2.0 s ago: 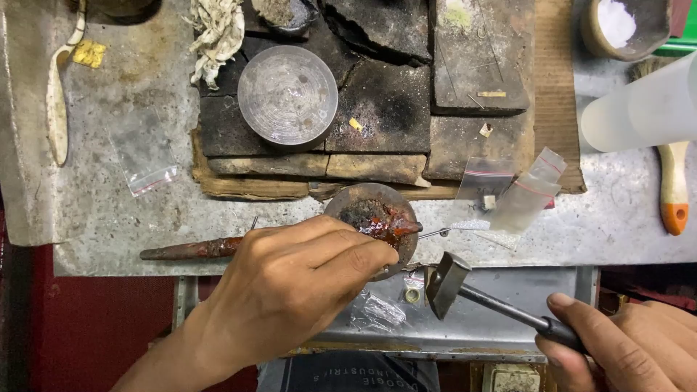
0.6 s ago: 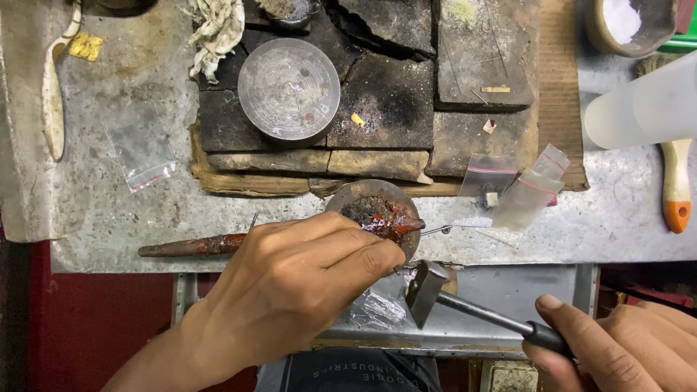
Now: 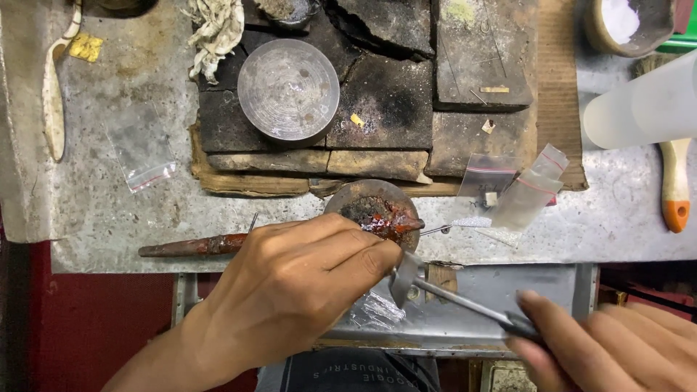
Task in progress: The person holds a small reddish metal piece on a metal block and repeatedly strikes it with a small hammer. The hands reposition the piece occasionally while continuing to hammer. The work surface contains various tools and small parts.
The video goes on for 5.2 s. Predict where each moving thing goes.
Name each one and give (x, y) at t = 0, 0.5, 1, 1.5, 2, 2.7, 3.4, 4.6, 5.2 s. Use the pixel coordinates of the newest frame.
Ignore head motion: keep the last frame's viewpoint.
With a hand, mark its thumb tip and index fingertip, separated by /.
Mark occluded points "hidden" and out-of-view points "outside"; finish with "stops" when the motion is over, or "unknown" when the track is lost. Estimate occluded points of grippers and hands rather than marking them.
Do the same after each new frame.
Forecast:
small steel hammer with black grip: (460, 302) (459, 305) (486, 319) (498, 314) (533, 295) (517, 298) (476, 324) (458, 297) (496, 299)
left hand: (370, 237)/(374, 262) (370, 239)/(377, 265) (375, 250)/(388, 254) (358, 242)/(385, 251) (369, 243)/(388, 248) (373, 241)/(388, 247) (378, 244)/(390, 251) (381, 240)/(384, 255) (365, 245)/(386, 249)
right hand: (515, 333)/(527, 289) (513, 339)/(526, 290) (537, 354)/(553, 296) (562, 336)/(566, 292) (588, 330)/(589, 289) (572, 332)/(577, 288) (530, 349)/(545, 296) (517, 335)/(530, 288) (555, 331)/(561, 288)

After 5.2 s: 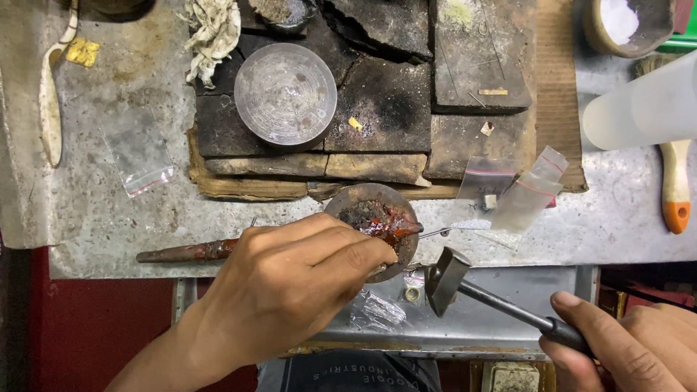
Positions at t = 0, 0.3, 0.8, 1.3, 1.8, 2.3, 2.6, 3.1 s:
small steel hammer with black grip: (495, 303) (493, 301) (489, 300) (462, 329) (470, 335) (453, 308) (507, 326) (537, 306)
left hand: (364, 252)/(385, 255) (366, 252)/(384, 257) (374, 253)/(387, 257) (376, 257)/(383, 264) (360, 247)/(384, 261) (378, 247)/(381, 259) (367, 259)/(383, 259) (361, 249)/(383, 254)
right hand: (555, 336)/(561, 292) (551, 336)/(558, 290) (549, 337)/(556, 291) (520, 355)/(531, 301) (524, 359)/(537, 303) (508, 337)/(520, 293) (569, 356)/(570, 290) (595, 342)/(596, 293)

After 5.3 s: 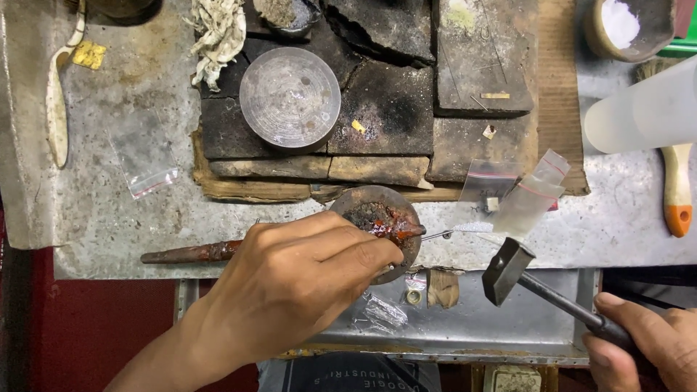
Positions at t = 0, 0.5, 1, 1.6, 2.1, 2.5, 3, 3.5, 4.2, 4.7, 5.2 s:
small steel hammer with black grip: (551, 296) (545, 298) (532, 301) (460, 301) (483, 335) (473, 323) (496, 310) (492, 305) (492, 368) (475, 324) (515, 336)
right hand: (599, 340)/(603, 296) (593, 342)/(594, 297) (586, 339)/(587, 298) (521, 341)/(532, 291) (526, 356)/(539, 301) (518, 343)/(529, 296) (550, 343)/(559, 297) (547, 338)/(556, 295) (536, 363)/(547, 314) (529, 352)/(540, 299) (566, 359)/(570, 298)

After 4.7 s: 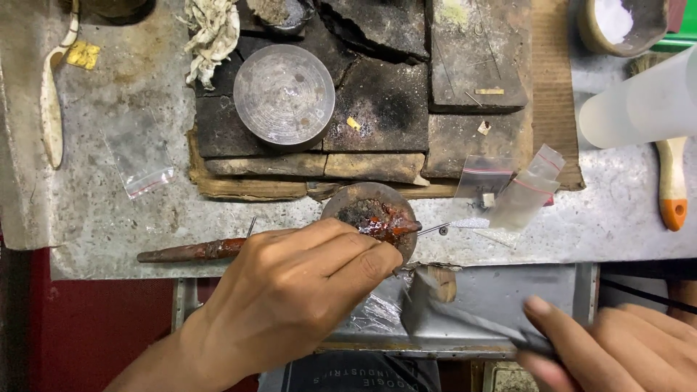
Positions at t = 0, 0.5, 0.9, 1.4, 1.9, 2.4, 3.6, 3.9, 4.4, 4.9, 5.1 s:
small steel hammer with black grip: (473, 320) (512, 332) (559, 299) (552, 269) (561, 269) (566, 273) (559, 281) (557, 282) (515, 297) (509, 298) (509, 298)
left hand: (363, 241)/(384, 260) (366, 249)/(383, 259) (361, 249)/(382, 250) (366, 247)/(382, 244) (359, 251)/(382, 248) (365, 252)/(383, 250) (368, 247)/(383, 245) (365, 247)/(384, 246) (371, 245)/(382, 256) stops
right hand: (526, 347)/(537, 294) (563, 354)/(567, 293) (603, 333)/(605, 288) (594, 303)/(597, 268) (606, 306)/(604, 270) (607, 313)/(608, 276) (601, 320)/(604, 285) (597, 322)/(603, 284) (564, 329)/(572, 287) (562, 333)/(569, 287) (559, 333)/(568, 288)

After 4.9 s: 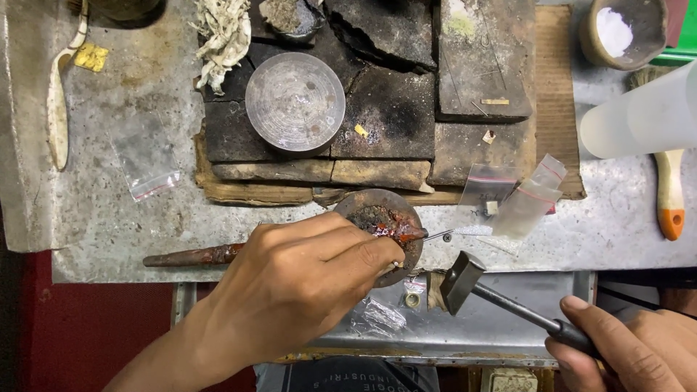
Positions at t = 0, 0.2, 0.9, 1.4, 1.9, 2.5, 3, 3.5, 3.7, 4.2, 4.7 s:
small steel hammer with black grip: (512, 306) (511, 306) (485, 318) (493, 348) (479, 330) (500, 324) (506, 309) (499, 310) (497, 309) (493, 311) (485, 314)
right hand: (564, 341)/(571, 295) (562, 341)/(570, 296) (538, 351)/(552, 298) (537, 363)/(552, 308) (524, 349)/(537, 298) (546, 357)/(560, 299) (555, 343)/(565, 295) (550, 341)/(557, 295) (548, 343)/(557, 295) (546, 343)/(552, 297) (540, 349)/(548, 297)

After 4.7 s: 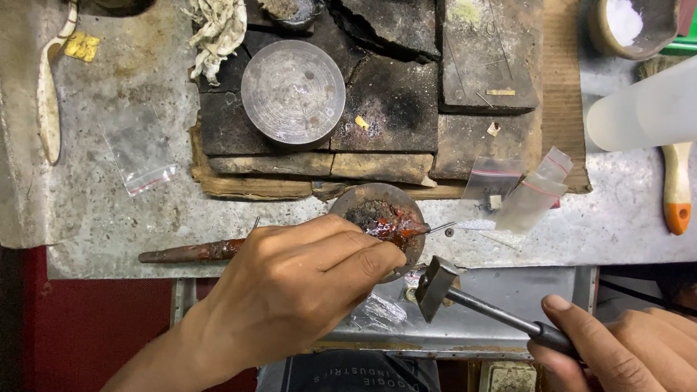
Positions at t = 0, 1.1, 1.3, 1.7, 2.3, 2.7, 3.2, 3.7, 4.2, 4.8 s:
small steel hammer with black grip: (487, 309) (492, 348) (477, 330) (499, 331) (525, 310) (514, 310) (508, 309) (508, 311) (506, 311) (500, 314)
right hand: (543, 345)/(552, 292) (537, 355)/(548, 305) (528, 353)/(543, 299) (552, 353)/(564, 301) (577, 350)/(583, 286) (561, 345)/(571, 289) (556, 345)/(567, 290) (558, 349)/(570, 290) stops

